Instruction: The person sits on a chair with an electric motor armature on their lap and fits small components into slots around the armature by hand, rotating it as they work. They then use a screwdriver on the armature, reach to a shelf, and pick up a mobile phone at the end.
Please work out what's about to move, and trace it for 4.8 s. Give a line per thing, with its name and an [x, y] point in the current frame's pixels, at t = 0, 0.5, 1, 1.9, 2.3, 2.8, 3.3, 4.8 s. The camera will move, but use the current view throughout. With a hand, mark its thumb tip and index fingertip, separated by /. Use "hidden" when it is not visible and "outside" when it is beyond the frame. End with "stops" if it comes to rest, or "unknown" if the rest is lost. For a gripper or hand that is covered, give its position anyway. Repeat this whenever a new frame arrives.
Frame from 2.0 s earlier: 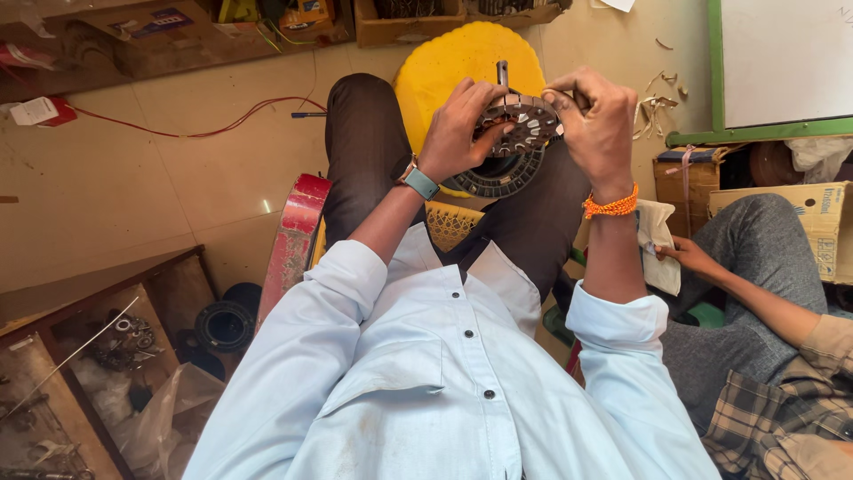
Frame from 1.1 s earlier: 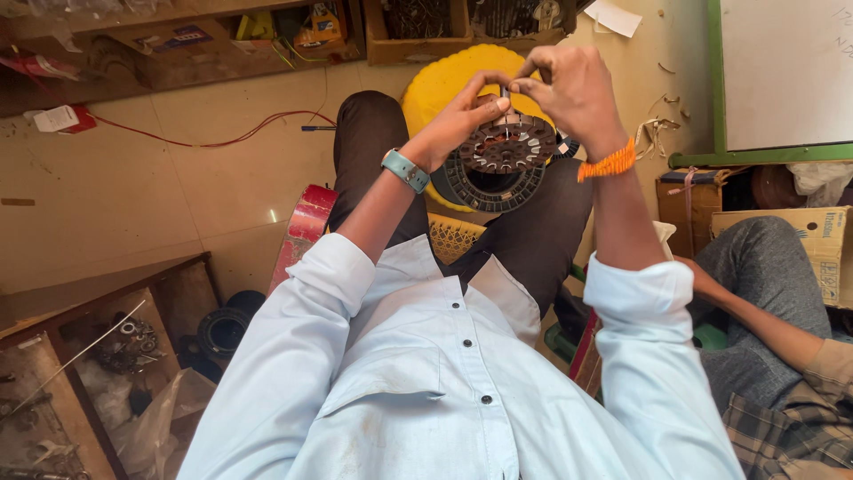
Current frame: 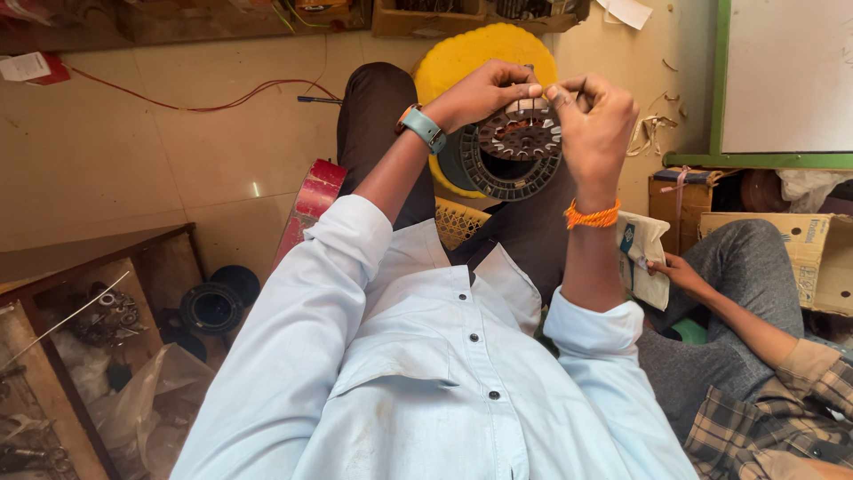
left hand: [539, 90]/[538, 101] [528, 90]/[520, 110] [524, 136]/[517, 119] [514, 120]/[509, 85] [522, 129]/[516, 96] [501, 99]/[502, 73] [510, 97]/[521, 95] [513, 128]/[510, 95]
right hand: [555, 91]/[560, 93] [531, 122]/[534, 125] [528, 167]/[527, 172] [555, 87]/[552, 78] [555, 75]/[550, 69] [526, 84]/[530, 75] [525, 106]/[532, 105] [556, 73]/[558, 70]

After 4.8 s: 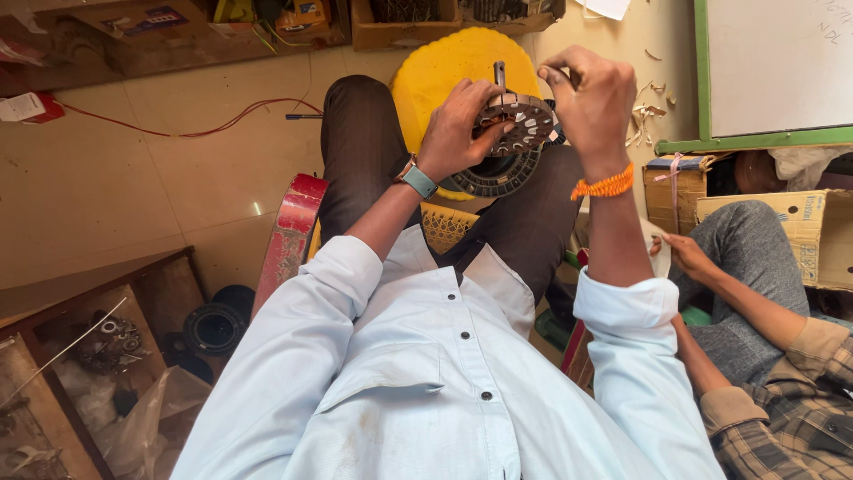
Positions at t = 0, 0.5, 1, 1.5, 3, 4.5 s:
slotted motor armature with shaft: [514, 124] [501, 125] [488, 130] [491, 124] [507, 116] [502, 115]
left hand: [506, 128]/[501, 94] [482, 72]/[486, 47] [489, 87]/[503, 92] [507, 129]/[513, 66] [504, 122]/[495, 95] [497, 121]/[497, 98]
right hand: [547, 70]/[549, 66] [498, 67]/[506, 59] [500, 111]/[508, 111] [503, 95]/[509, 95] [539, 52]/[544, 52] [499, 131]/[504, 131]

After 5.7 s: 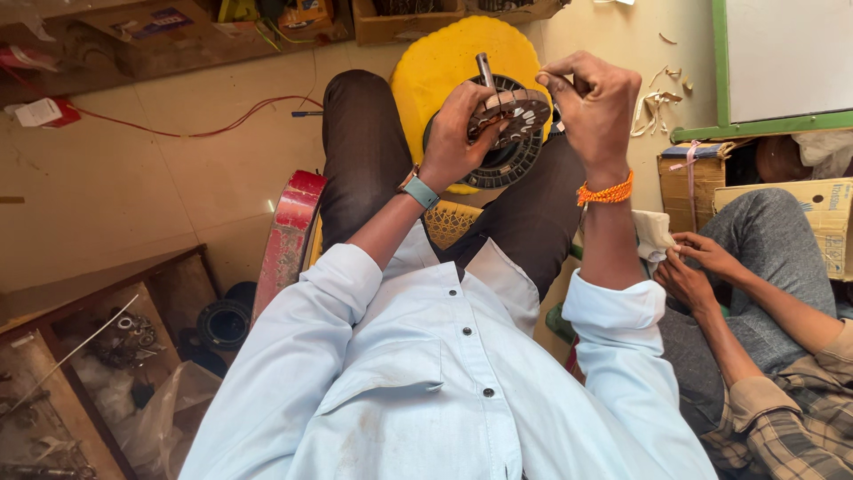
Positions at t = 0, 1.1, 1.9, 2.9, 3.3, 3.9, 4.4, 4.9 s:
left hand: [503, 121]/[494, 97] [504, 128]/[494, 100] [478, 85]/[474, 75] [514, 125]/[503, 94] [511, 121]/[502, 92] [513, 125]/[504, 96] [512, 129]/[501, 101] [492, 101]/[492, 93]
right hand: [544, 70]/[547, 69] [566, 69]/[566, 63] [484, 56]/[490, 48] [557, 150]/[559, 152] [547, 72]/[550, 71] [528, 52]/[532, 52] [500, 53]/[499, 49] [522, 55]/[527, 53]

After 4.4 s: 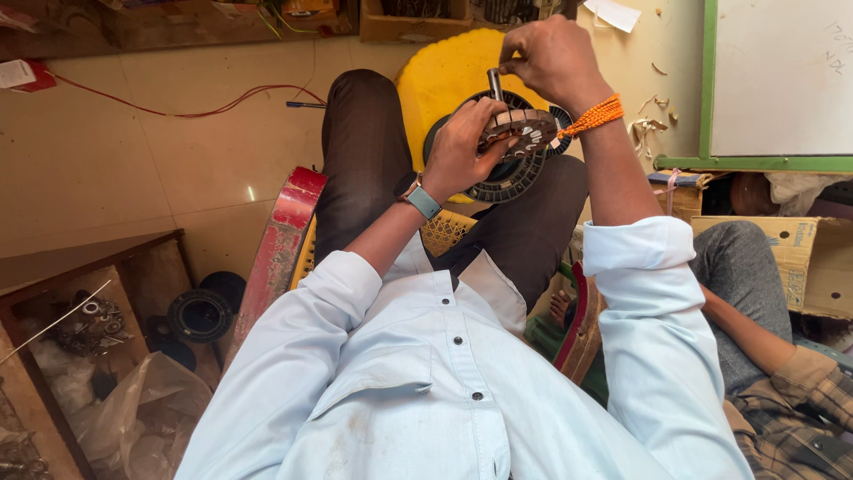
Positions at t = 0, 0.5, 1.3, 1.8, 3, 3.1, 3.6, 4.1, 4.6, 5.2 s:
slotted motor armature with shaft: [516, 135] [510, 139] [508, 136] [505, 136] [496, 137] [490, 137] [500, 130] [500, 129] [500, 125] [507, 126]
left hand: [512, 139]/[504, 110] [495, 109]/[495, 102] [492, 107]/[501, 98] [503, 140]/[496, 113] [481, 105]/[479, 81] [492, 129]/[489, 100] [493, 135]/[492, 110] [489, 126]/[494, 106] [499, 126]/[489, 99] [503, 130]/[494, 103]
right hand: [505, 62]/[505, 58] [529, 68]/[533, 66] [506, 174]/[508, 172] [554, 182]/[553, 183] [490, 62]/[493, 62] [505, 78]/[509, 76] [510, 138]/[511, 140] [495, 171]/[496, 174] [543, 146]/[545, 150] [541, 97]/[539, 95]

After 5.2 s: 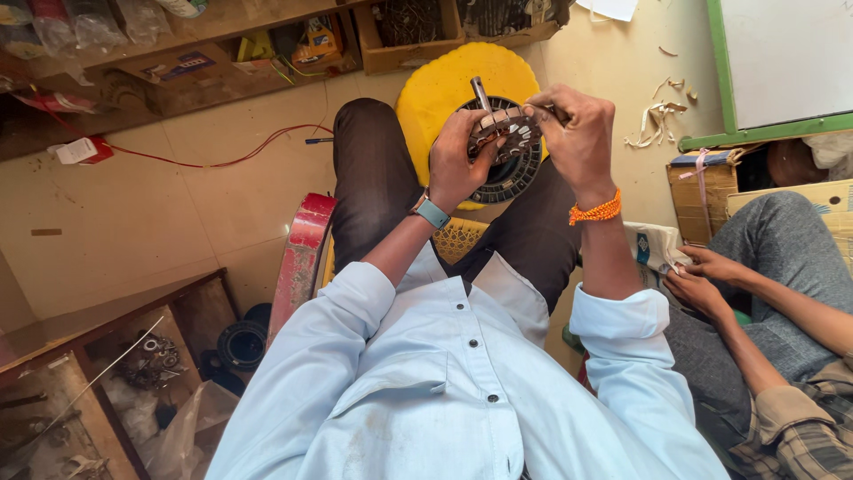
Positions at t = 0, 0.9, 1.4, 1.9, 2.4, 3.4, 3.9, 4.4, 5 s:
left hand: [501, 139]/[488, 115] [488, 109]/[484, 83] [484, 111]/[492, 108] [504, 145]/[495, 119] [502, 139]/[495, 109] [498, 137]/[487, 112] [504, 142]/[492, 117] [495, 129]/[471, 92] [485, 124]/[488, 112]
right hand: [532, 103]/[529, 101] [489, 81]/[493, 75] [510, 162]/[511, 160] [554, 155]/[556, 156] [555, 104]/[555, 107] [543, 91]/[540, 85] [517, 64]/[519, 59] [483, 75]/[477, 69] [519, 139]/[523, 141]

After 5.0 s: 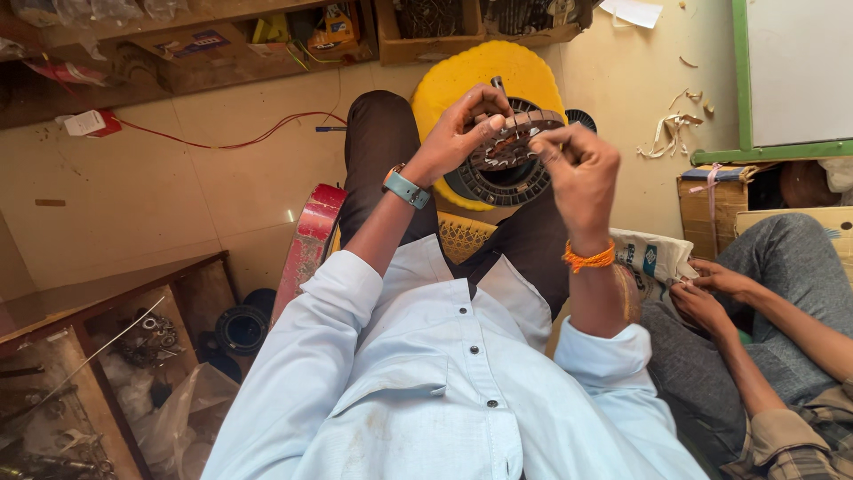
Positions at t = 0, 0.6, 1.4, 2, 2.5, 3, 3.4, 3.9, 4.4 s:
left hand: [500, 123]/[504, 110] [519, 140]/[508, 111] [521, 141]/[511, 116] [523, 141]/[512, 118] [523, 143]/[512, 120] [523, 142]/[510, 118] [523, 148]/[512, 118] [507, 133]/[497, 88] [510, 128]/[513, 113]
right hand: [534, 141]/[538, 143] [562, 164]/[562, 170] [549, 89]/[550, 85] [576, 91]/[574, 89] [568, 95]/[569, 92] [522, 85]/[530, 78] [514, 74]/[519, 68] [510, 79]/[522, 75] [534, 173]/[536, 175]

